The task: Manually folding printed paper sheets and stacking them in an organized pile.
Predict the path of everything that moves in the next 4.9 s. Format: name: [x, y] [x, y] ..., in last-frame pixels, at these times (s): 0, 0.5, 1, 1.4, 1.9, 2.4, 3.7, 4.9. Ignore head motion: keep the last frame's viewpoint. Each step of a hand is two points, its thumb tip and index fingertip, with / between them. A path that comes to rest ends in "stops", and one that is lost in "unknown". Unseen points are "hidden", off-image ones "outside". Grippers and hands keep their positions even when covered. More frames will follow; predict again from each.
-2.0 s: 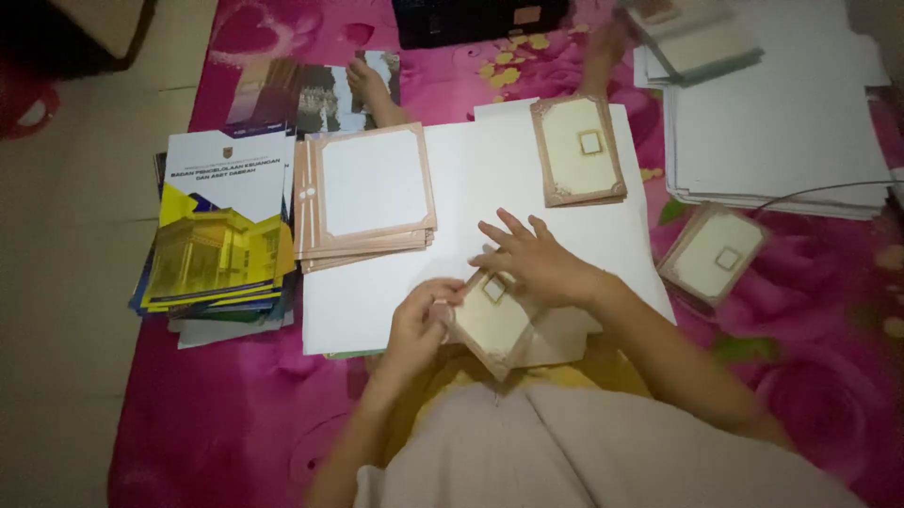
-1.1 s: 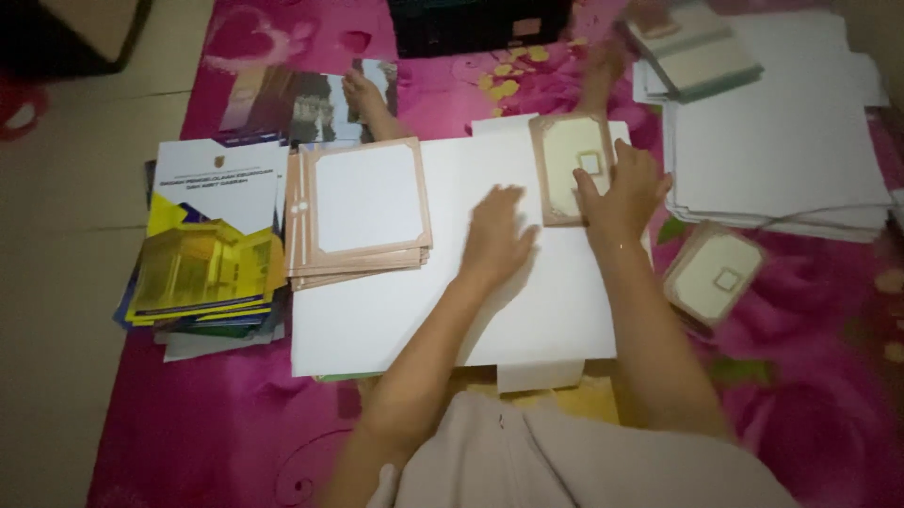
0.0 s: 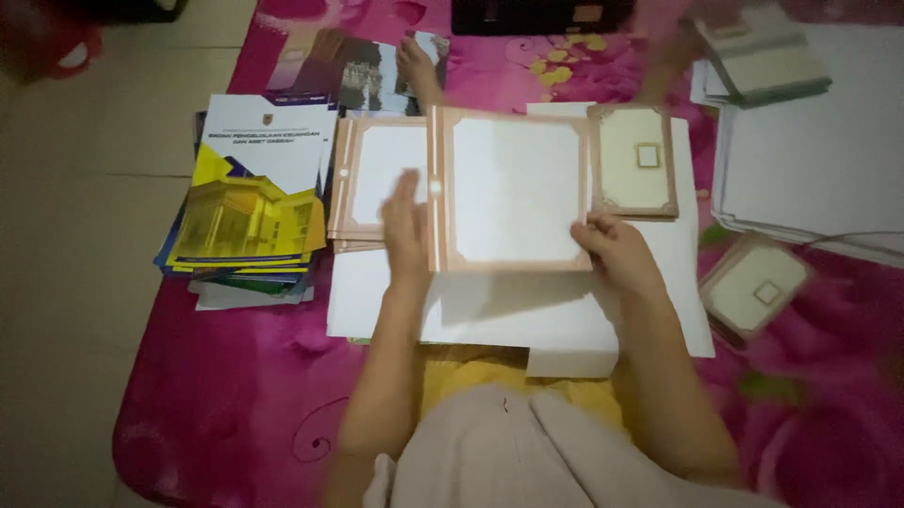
cream card with brown border: [508, 190] [556, 266] [550, 263] [545, 265] stops
left hand: [403, 181]/[407, 166] [545, 258]/[536, 226] [536, 257]/[530, 225] stops
right hand: [565, 225]/[571, 226] [610, 290]/[607, 265] [551, 279]/[560, 245] [549, 237]/[557, 208] [547, 228]/[553, 200] [544, 238]/[550, 206] [547, 271]/[553, 240] [546, 236]/[552, 207]

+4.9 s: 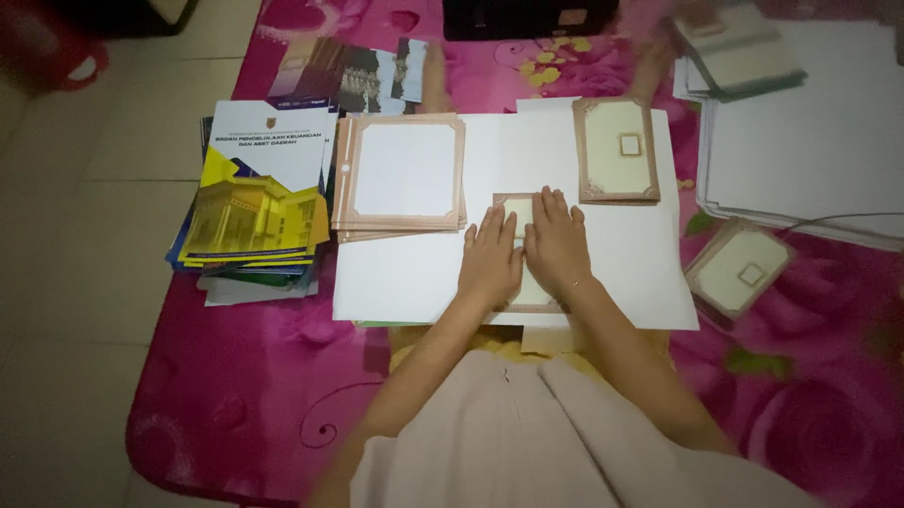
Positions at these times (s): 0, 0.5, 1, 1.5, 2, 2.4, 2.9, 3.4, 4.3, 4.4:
left hand: [519, 247]/[511, 216] [518, 247]/[512, 215] [518, 244]/[511, 212] [518, 244]/[510, 213] [517, 244]/[511, 213] [519, 245]/[511, 214] [517, 244]/[511, 213] [524, 245]/[512, 211] [528, 248]/[511, 214] [528, 271]/[511, 237]
right hand: [531, 225]/[536, 197] [526, 233]/[534, 204] [533, 217]/[537, 190] [528, 220]/[533, 192] [530, 218]/[535, 191] [528, 253]/[536, 226] [531, 264]/[539, 235] [535, 275]/[543, 246] [537, 268]/[541, 238] [537, 271]/[539, 238]

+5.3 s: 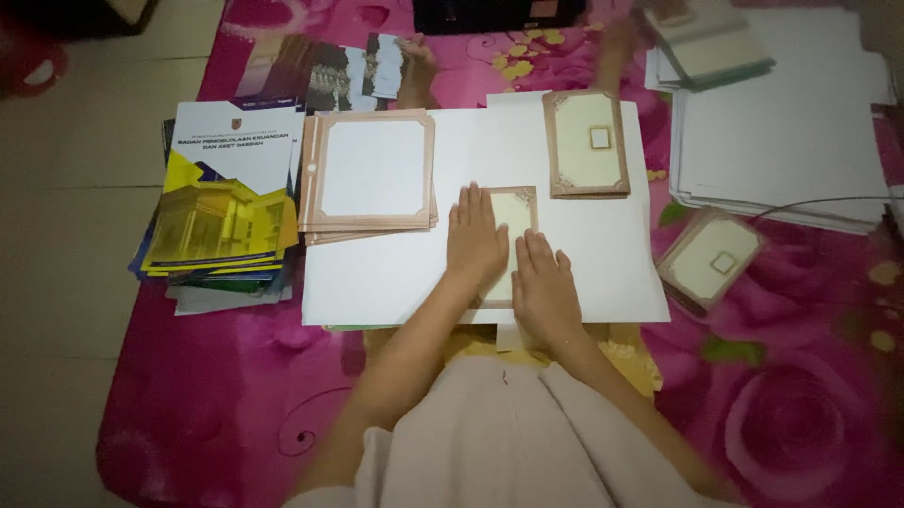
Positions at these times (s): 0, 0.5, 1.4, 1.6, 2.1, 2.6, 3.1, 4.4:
left hand: [503, 226]/[484, 193] [502, 220]/[483, 189] [507, 246]/[487, 213] [505, 224]/[485, 191] [505, 226]/[487, 192] [501, 222]/[480, 189] [500, 231]/[484, 198] [510, 252]/[493, 215]

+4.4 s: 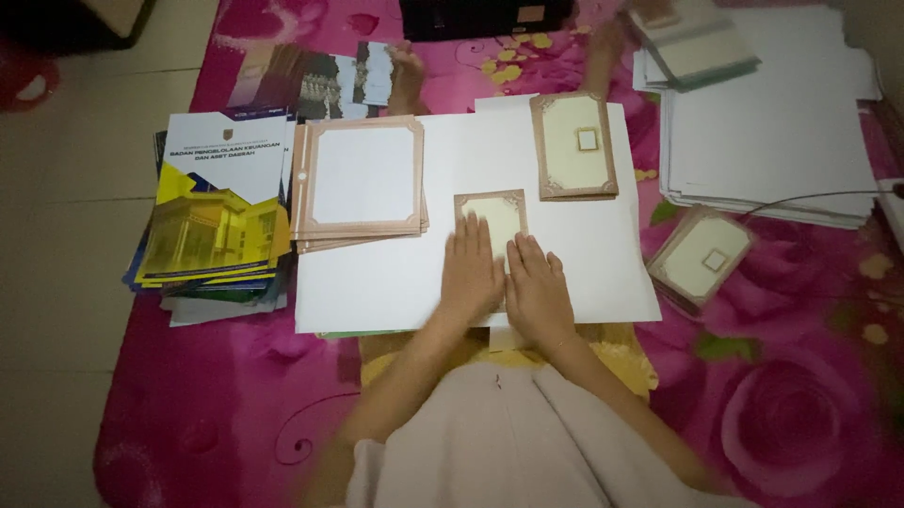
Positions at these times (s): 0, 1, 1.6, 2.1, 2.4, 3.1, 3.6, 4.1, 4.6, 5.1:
cream card with brown border: [493, 250] [494, 253] [491, 253] [482, 287] [462, 294] [576, 136] [568, 144] stops
cream card with brown border: [360, 175] [360, 175] [360, 175] [360, 175] [360, 175] [360, 175] [360, 175] [360, 175] [346, 173] [373, 159]
left hand: [501, 258]/[482, 222] [496, 239]/[478, 207] [498, 260]/[479, 223] [460, 335]/[422, 300] [432, 324]/[421, 300] [541, 199]/[520, 157] [374, 198]/[332, 178] [315, 219]/[276, 219] [332, 221]/[278, 223] [300, 220]/[272, 222]
right hand: [508, 275]/[508, 243] [509, 277]/[508, 246] [509, 278]/[508, 247] [503, 298]/[501, 275] [472, 333]/[481, 317] [571, 179]/[601, 153] [492, 179]/[512, 156] [380, 212]/[418, 170] [395, 197]/[410, 173] [433, 182]/[439, 172]

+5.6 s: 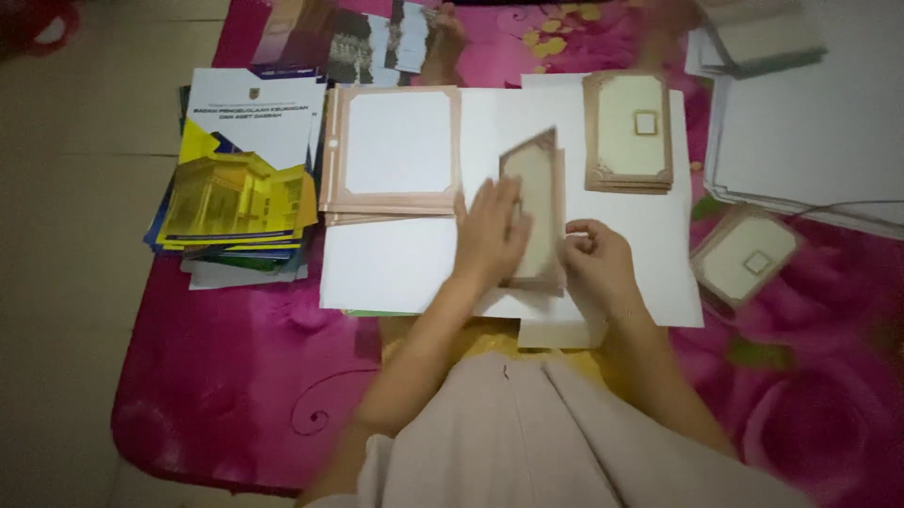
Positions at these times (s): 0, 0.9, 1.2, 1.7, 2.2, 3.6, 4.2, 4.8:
cream card with brown border: [531, 212] [532, 232] stops
left hand: [522, 211]/[515, 181] [527, 241]/[518, 207] stops
right hand: [556, 247]/[566, 236] [544, 253]/[543, 223] [542, 236]/[543, 205] [542, 237]/[542, 209] [540, 233]/[541, 204] [532, 232]/[538, 203] [513, 227]/[536, 195] [524, 220]/[545, 193]

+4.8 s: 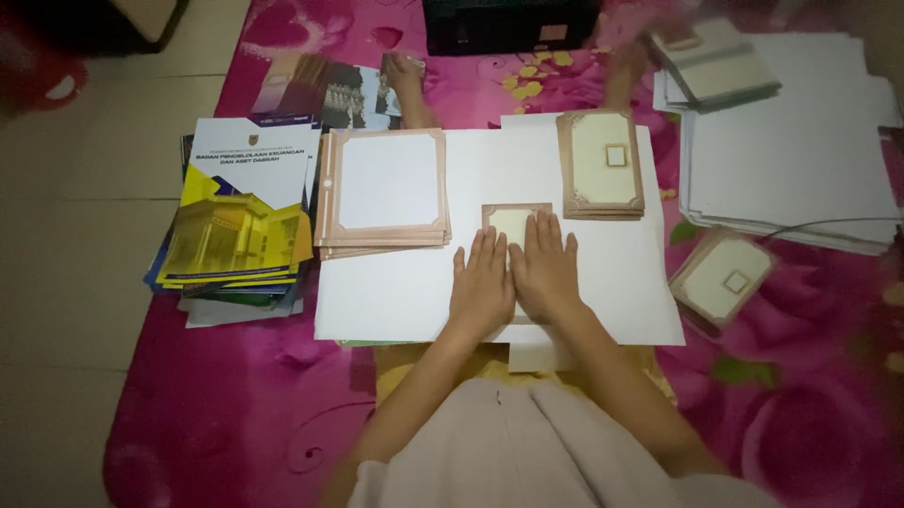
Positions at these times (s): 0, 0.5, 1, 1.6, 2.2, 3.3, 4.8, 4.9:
left hand: [508, 272]/[503, 237] [512, 270]/[503, 237] [512, 270]/[502, 237] [515, 270]/[505, 237] [514, 270]/[504, 237] [515, 272]/[501, 236] [521, 255]/[503, 222] [520, 292]/[505, 256]
right hand: [511, 249]/[530, 223] [524, 254]/[533, 222] [523, 255]/[532, 223] [526, 254]/[533, 222] [523, 271]/[530, 238] [524, 280]/[530, 245] [529, 300]/[531, 263] [528, 300]/[530, 262]

